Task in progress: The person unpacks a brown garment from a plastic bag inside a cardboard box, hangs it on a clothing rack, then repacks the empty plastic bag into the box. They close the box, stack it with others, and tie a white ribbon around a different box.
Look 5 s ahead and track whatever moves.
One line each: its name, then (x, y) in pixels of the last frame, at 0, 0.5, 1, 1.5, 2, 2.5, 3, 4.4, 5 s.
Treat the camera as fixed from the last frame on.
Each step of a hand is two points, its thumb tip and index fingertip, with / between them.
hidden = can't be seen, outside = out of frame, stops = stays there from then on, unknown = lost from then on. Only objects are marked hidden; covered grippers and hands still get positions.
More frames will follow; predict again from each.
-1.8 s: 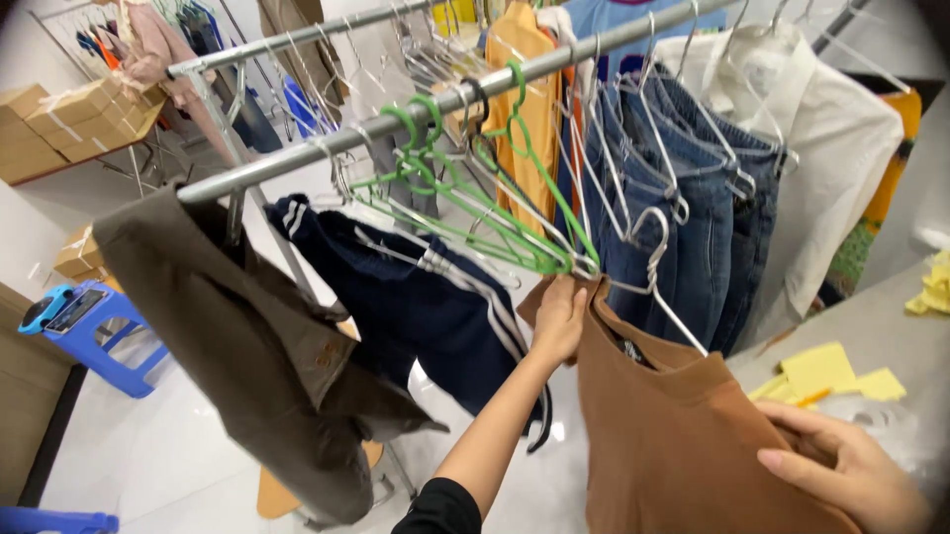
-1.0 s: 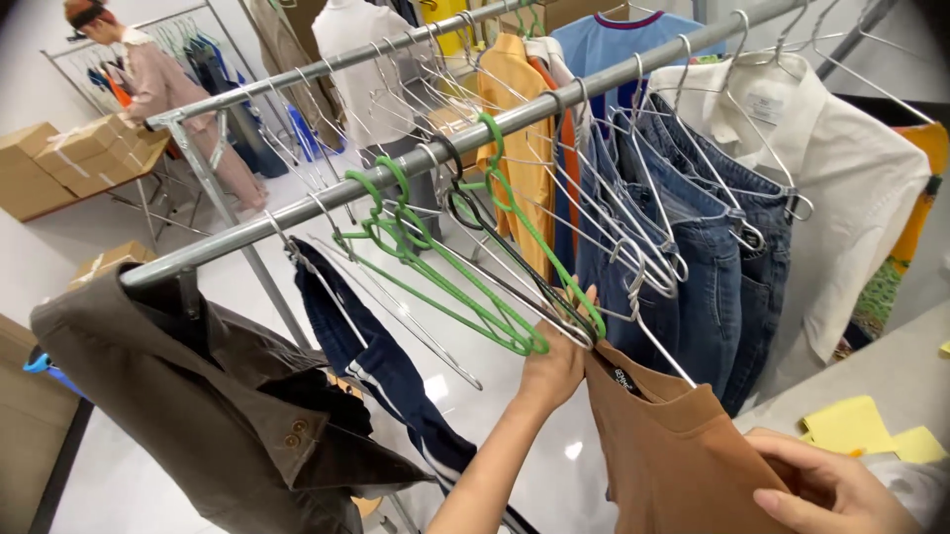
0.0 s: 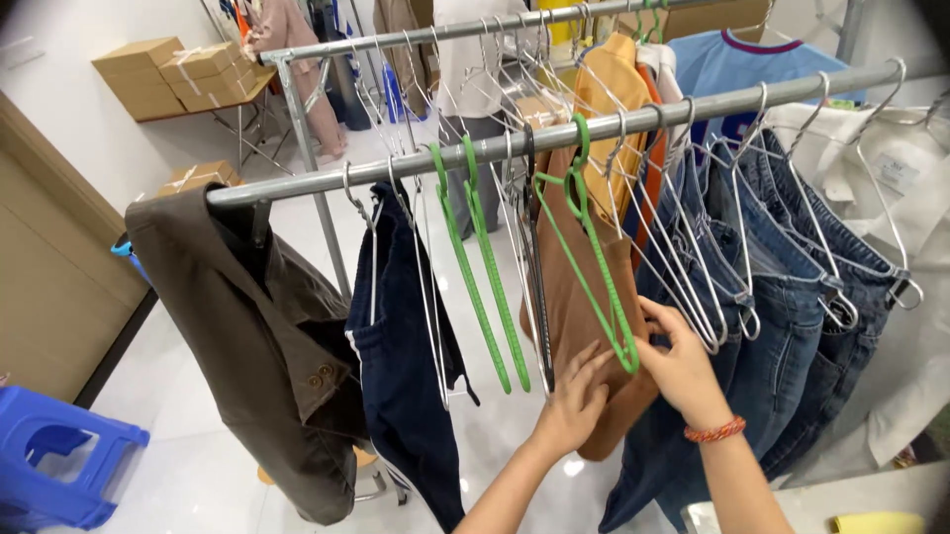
brown shirt on wire hanger: (591, 304) (615, 359) (610, 347) stops
left hand: (601, 387)/(613, 352) (572, 473)/(588, 449) outside outside outside outside outside outside outside
right hand: (628, 339)/(633, 299) (637, 494)/(649, 488) outside outside outside outside outside outside outside

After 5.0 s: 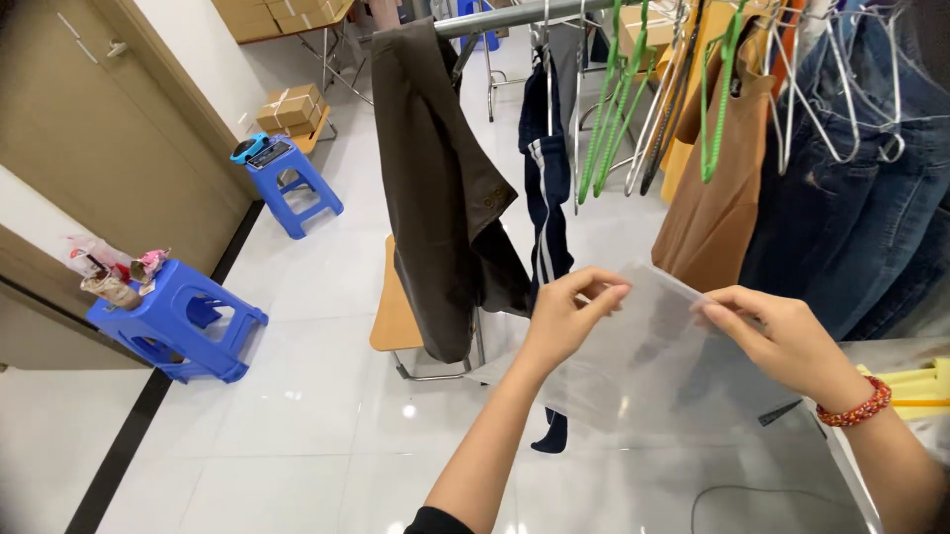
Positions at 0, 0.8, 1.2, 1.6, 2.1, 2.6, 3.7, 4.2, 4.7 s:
clear plastic bag: (638, 356) (567, 362) (667, 377) (694, 367) (707, 392) (574, 389) (447, 470) (464, 472) (605, 399)
left hand: (623, 290)/(626, 290) (483, 267)/(491, 284) (545, 393)/(556, 371) (596, 412)/(578, 349) (594, 349)/(597, 363) (581, 318)/(586, 327) (319, 416)/(335, 412) (336, 412)/(351, 413) (470, 380)/(471, 396)
right hand: (711, 314)/(696, 316) (692, 337)/(683, 349) (743, 300)/(720, 324) (827, 290)/(793, 323) (849, 314)/(836, 308) (673, 403)/(643, 436) (529, 379)/(485, 418) (543, 413)/(537, 416) (720, 355)/(716, 354)

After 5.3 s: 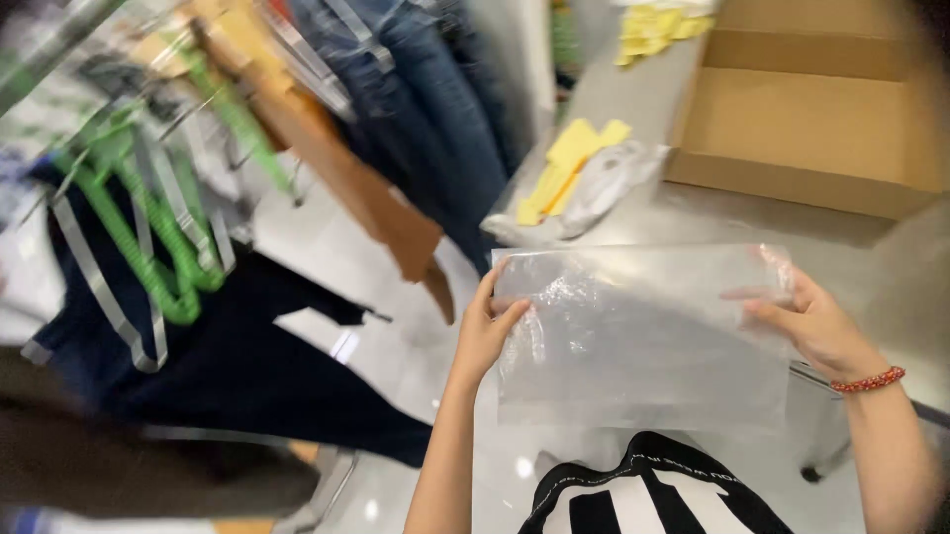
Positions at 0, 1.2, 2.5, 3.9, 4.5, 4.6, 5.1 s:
clear plastic bag: (641, 329) outside outside outside outside outside outside
left hand: (526, 303)/(510, 259) (849, 287)/(832, 296) (942, 287)/(921, 253) (838, 285)/(818, 254) (942, 193)/(936, 200) outside outside
right hand: (751, 305)/(754, 252) outside outside outside outside outside outside

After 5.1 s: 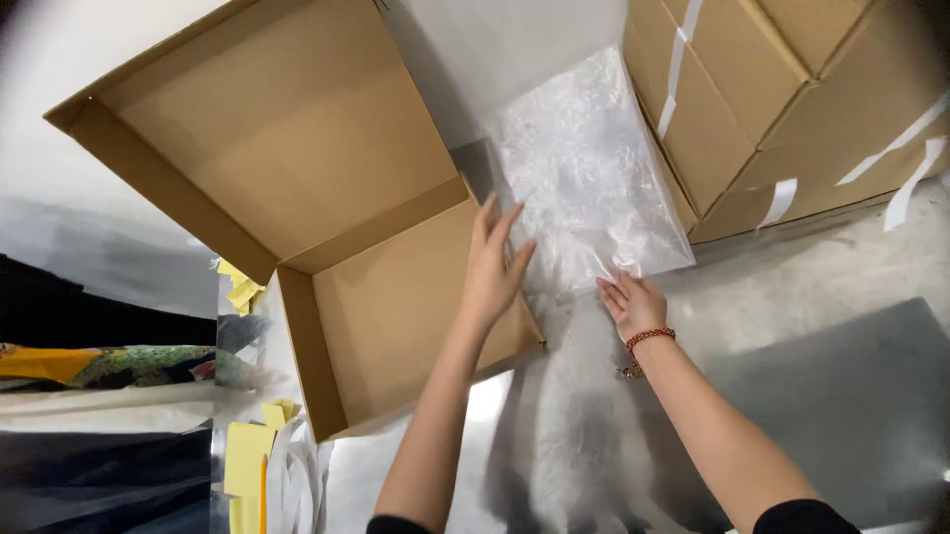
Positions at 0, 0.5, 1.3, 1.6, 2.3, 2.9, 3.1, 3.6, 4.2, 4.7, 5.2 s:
clear plastic bag: (591, 178) (552, 187) (496, 256) stops
cardboard box with hinged lid: (386, 289) (407, 287) (411, 280) (414, 279) (416, 295) (435, 299) (428, 307) (433, 308) (429, 301) (428, 294) (422, 308)
left hand: (531, 242)/(521, 203) (492, 377)/(482, 350) (445, 443)/(419, 406) (442, 447)/(415, 405) (403, 469)/(364, 431) (253, 482)/(236, 449) (256, 477)/(248, 441) (316, 445)/(297, 414) (239, 453)/(268, 419) (109, 491)/(164, 416) (77, 513)/(145, 426)
right hand: (623, 273)/(621, 273) (604, 264)/(602, 263) (568, 237)/(574, 258) (452, 161)/(443, 149) (431, 211)/(454, 180) (528, 348)/(527, 328) (528, 387)/(560, 325) (551, 402)/(531, 372) (530, 384)/(547, 314) (545, 313)/(565, 259) (540, 410)/(541, 273)

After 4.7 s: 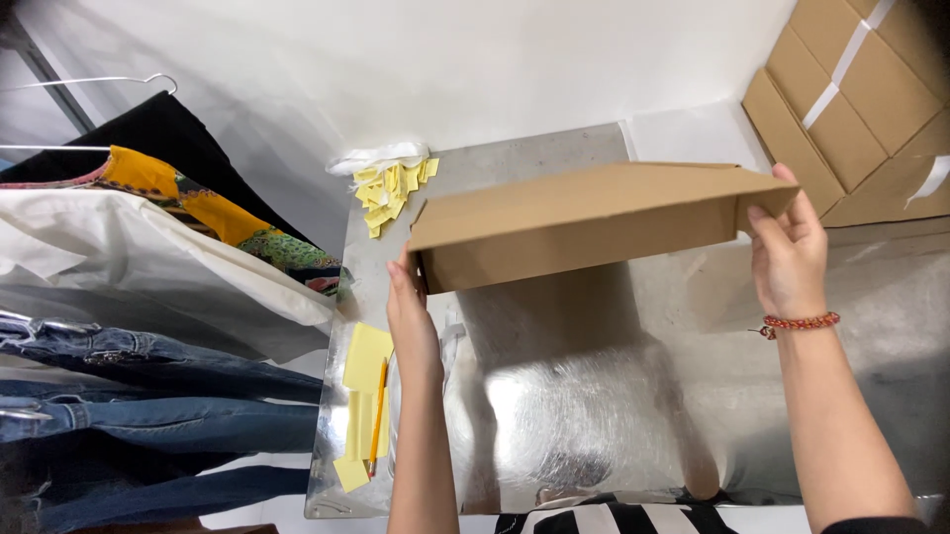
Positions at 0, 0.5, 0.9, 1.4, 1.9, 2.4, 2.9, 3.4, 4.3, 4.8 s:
cardboard box with hinged lid: (586, 223) (606, 214) (610, 228) (593, 239) (662, 190) outside outside outside hidden hidden
left hand: (389, 267)/(408, 238) (381, 267)/(411, 231) (367, 250)/(371, 201) (427, 260)/(394, 227) (446, 246)/(427, 208) outside outside outside (743, 356)/(716, 326) (733, 358)/(711, 327)
right hand: (754, 211)/(776, 169) (879, 184)/(820, 128) (882, 163)/(838, 105) (785, 216)/(809, 184) (862, 217)/(927, 147) outside unknown

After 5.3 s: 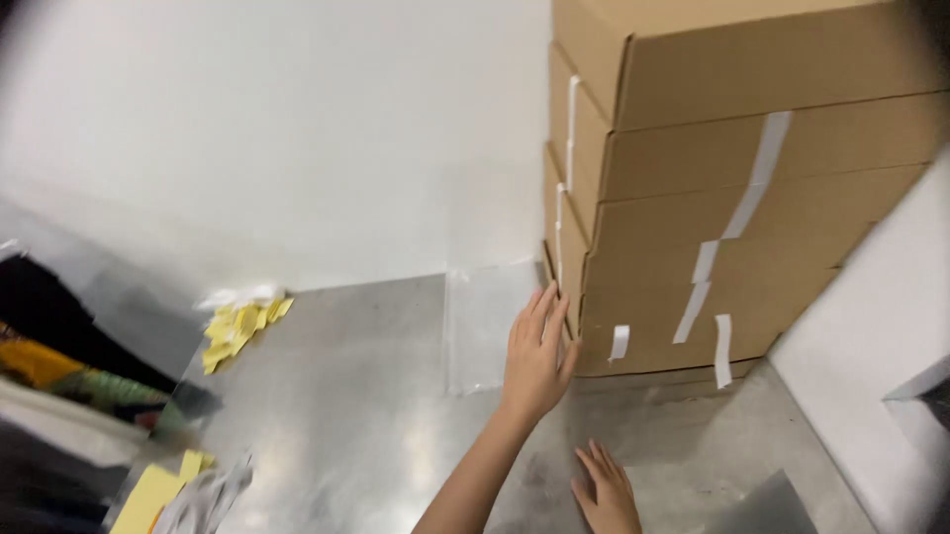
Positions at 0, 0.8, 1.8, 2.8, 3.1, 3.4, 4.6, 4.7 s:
cardboard box with hinged lid: (742, 52) outside (300, 345) (271, 365) (277, 356) (296, 344) (315, 326) (315, 326)
left hand: (576, 337)/(566, 297) (637, 21)/outside (155, 430)/(157, 399) (163, 436)/(166, 403) (173, 422)/(179, 392) (196, 406)/(199, 379) (322, 472)/(333, 453) (338, 482)/(348, 462)
right hand: (570, 474)/(574, 444) (729, 412)/(719, 392) (418, 386)/(406, 369) (347, 390)/(363, 384) (359, 397)/(379, 376) (372, 388)/(383, 378) (394, 459)/(407, 433) (396, 464)/(408, 440)

